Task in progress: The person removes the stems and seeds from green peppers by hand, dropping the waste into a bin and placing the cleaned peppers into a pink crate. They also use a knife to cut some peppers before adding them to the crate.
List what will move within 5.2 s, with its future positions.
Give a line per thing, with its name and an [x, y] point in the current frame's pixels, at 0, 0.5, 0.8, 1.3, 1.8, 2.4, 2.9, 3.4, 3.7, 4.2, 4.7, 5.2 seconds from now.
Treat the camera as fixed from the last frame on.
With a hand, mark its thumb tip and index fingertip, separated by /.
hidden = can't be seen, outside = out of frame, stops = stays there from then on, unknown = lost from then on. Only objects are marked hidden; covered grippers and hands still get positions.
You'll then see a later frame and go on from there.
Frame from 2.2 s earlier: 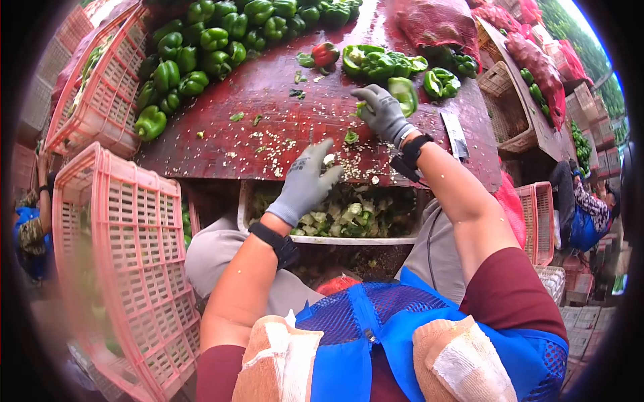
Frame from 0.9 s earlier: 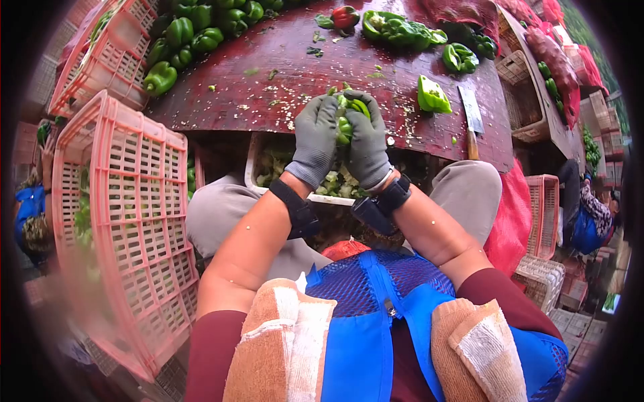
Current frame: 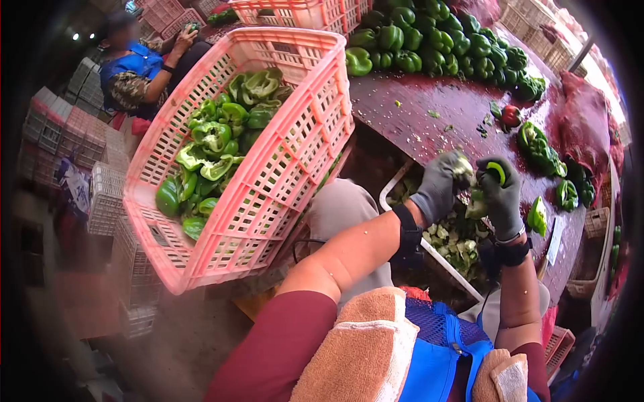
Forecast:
light green pepper half: [537, 216] [537, 216] [538, 203] [502, 200] [491, 200] [495, 22] hidden hidden hidden hidden hidden hidden
cut green pepper: [540, 156] [540, 156] [540, 156] [540, 156] [540, 156] [540, 156] [536, 153] [506, 177] [501, 190] [488, 184] [486, 189] [470, 203]
left hand: [457, 152]/[464, 163] [466, 209]/[469, 206] [484, 214]/[482, 208] [504, 211]/[507, 191] [486, 222]/[492, 207] [476, 201]/[484, 190] [496, 200]/[498, 190] [502, 168]/[499, 162] [473, 125]/[480, 127] [497, 201]/[497, 185] [480, 199]/[490, 174] [460, 161]/[464, 169]
right hand: [483, 173]/[481, 163] [340, 110]/[340, 73] [525, 205]/[547, 190] [521, 202]/[513, 191] [500, 187]/[492, 178] [499, 69]/[498, 32] [526, 161]/[532, 148] [497, 192]/[501, 161] [515, 180]/[507, 165] [497, 179]/[500, 161] [493, 180]/[488, 179] [475, 181]/[478, 182]

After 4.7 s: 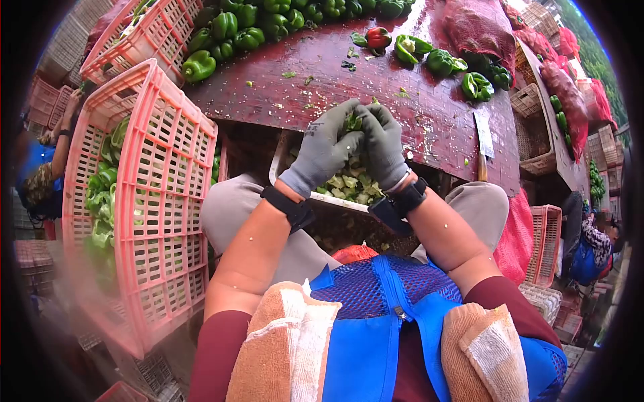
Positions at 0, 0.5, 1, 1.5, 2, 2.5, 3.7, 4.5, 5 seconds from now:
cut green pepper: [353, 121] [343, 144] hidden hidden hidden hidden hidden hidden hidden
green pepper half: [406, 49] [406, 49] [406, 49] [402, 47] [365, 106] [366, 107] hidden hidden hidden
dark green pepper piece: [422, 45] [422, 45] [422, 45] [422, 45] [422, 45] [422, 45] [418, 41] [363, 110] [354, 103]
left hand: [355, 135]/[355, 103] [317, 107]/[326, 113] [378, 156]/[378, 129] [382, 142]/[382, 122] [375, 122]/[377, 102] [361, 127]/[356, 111] [377, 142]/[374, 117] [362, 123]/[360, 104] [361, 115]/[358, 102]
right hand: [359, 108]/[356, 110] [337, 120]/[342, 119] [321, 22]/outside [398, 55]/[406, 47] [382, 96]/[369, 86] [357, 95]/[356, 98] [403, 36]/[411, 25] [365, 111]/[364, 106] [362, 97]/[355, 101]

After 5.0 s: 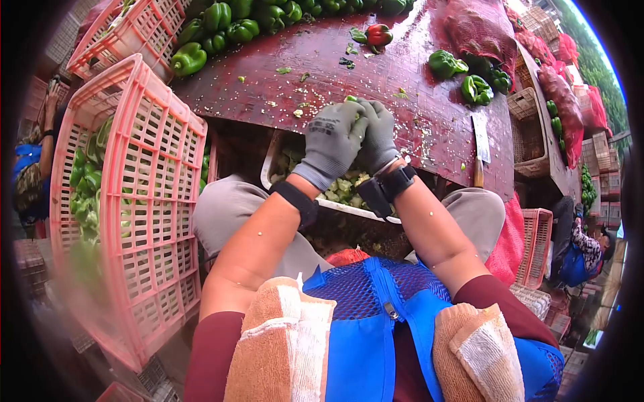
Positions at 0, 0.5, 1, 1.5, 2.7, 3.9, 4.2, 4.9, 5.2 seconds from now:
dark green pepper piece: [354, 106] [364, 144] [81, 32] hidden hidden hidden hidden hidden hidden
split green pepper: [443, 64] [443, 64] [443, 64] [443, 60] [375, 102] [369, 127] outside hidden hidden
large split green pepper: [477, 89] [477, 89] [477, 89] [477, 89] [477, 89] [477, 89] [477, 89] [477, 89] [457, 83]
left hand: [362, 120]/[359, 105] [362, 119]/[363, 106] [367, 141]/[362, 107] [380, 141]/[379, 123] [365, 107]/[359, 83] [360, 103]/[362, 97] [346, 120]/[345, 108] [381, 139]/[380, 126] [388, 138]/[385, 127]
right hand: [362, 99]/[354, 102] [369, 107]/[361, 112] [114, 56]/[115, 21] [434, 69]/[444, 50] [412, 88]/[388, 86] [378, 114]/[363, 108] outside [481, 81]/[496, 78] [459, 91]/[469, 77]

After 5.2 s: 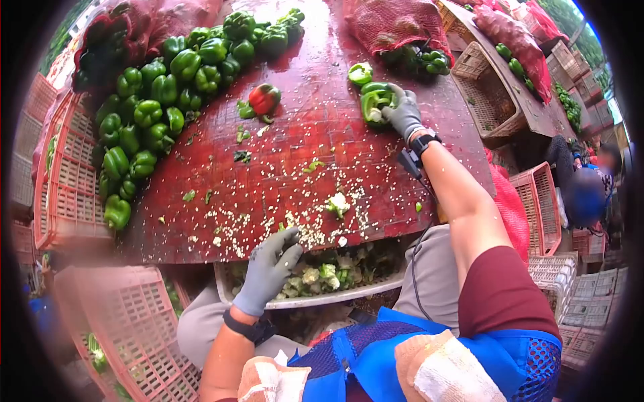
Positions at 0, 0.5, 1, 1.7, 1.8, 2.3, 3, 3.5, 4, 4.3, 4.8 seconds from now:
large split green pepper: [378, 104] [242, 198] [238, 225] [210, 315] [190, 332] [277, 330] [301, 350] [310, 313] hidden hidden hidden
small green pepper piece: [360, 73] [360, 73] [360, 73] [360, 73] [360, 73] [360, 73] [360, 73] [360, 73] [360, 73] [360, 73] [349, 84]
left hand: [298, 250]/[295, 232] [252, 223]/[212, 196] [235, 230]/[219, 198] [206, 305]/[188, 257] [172, 317]/[156, 286] [76, 313]/[66, 298] [296, 337]/[294, 318] [304, 299]/[290, 292] [262, 288]/[256, 275] [286, 286]/[283, 263] [299, 264]/[296, 240]
right hand: [385, 111]/[391, 85] [261, 189]/[265, 149] [253, 220]/[250, 177] [230, 294]/[209, 242] [225, 293]/[202, 248] [283, 304]/[256, 269] [301, 353]/[293, 336] [302, 283]/[295, 282] unknown

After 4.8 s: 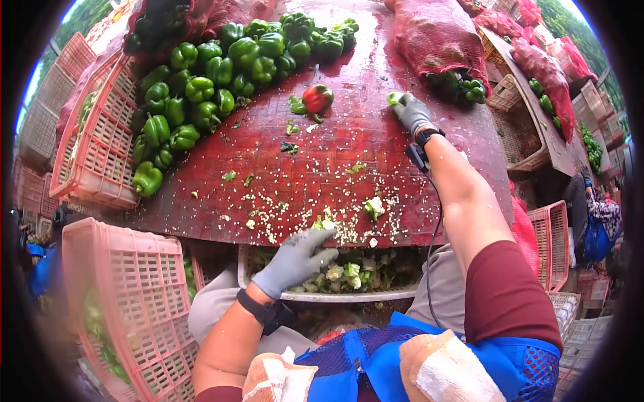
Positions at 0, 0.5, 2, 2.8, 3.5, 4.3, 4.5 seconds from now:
small green pepper piece: [396, 99] [294, 214] hidden hidden hidden hidden hidden
red and green pepper: [317, 98] [317, 98] [319, 121] [278, 222] [289, 207] [322, 287] [361, 284]
left hand: [334, 255]/[334, 232] [303, 232]/[293, 205] [296, 217]/[291, 200] [253, 207]/[272, 213] [266, 222]/[267, 198] [303, 266]/[313, 255] [304, 256]/[294, 235]
right hand: [389, 109]/[396, 96] [310, 196]/[299, 192] [318, 133]/[319, 106] [263, 216]/[277, 207] [292, 175]/[285, 202] [322, 262]/[317, 270] [366, 252]/[355, 263]

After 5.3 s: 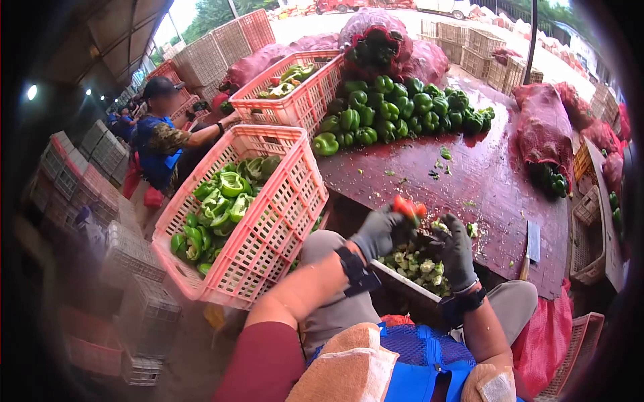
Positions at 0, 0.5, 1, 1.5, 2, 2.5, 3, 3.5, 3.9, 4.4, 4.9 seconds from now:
red and green pepper: [408, 210] hidden hidden hidden hidden hidden hidden [286, 100] [286, 100] [286, 100] hidden
left hand: [405, 214]/[408, 202] [250, 113]/[256, 113] [240, 201]/[230, 175] [230, 260]/[235, 241] [265, 179]/[254, 168] [293, 182]/[286, 169] [295, 181]/[290, 167] [236, 180]/[231, 163] [255, 179]/[255, 164] [241, 170]/[240, 158] [210, 234]/[201, 230]
right hand: [458, 222]/[446, 214] [459, 254]/[449, 253] [448, 258]/[441, 258] [431, 260]/[426, 260] [433, 233]/[429, 230] [346, 142]/[343, 140] [296, 137]/[285, 124] [296, 140]/[286, 130] [291, 137]/[280, 127] [283, 138]/[271, 124] [217, 221]/[206, 215]

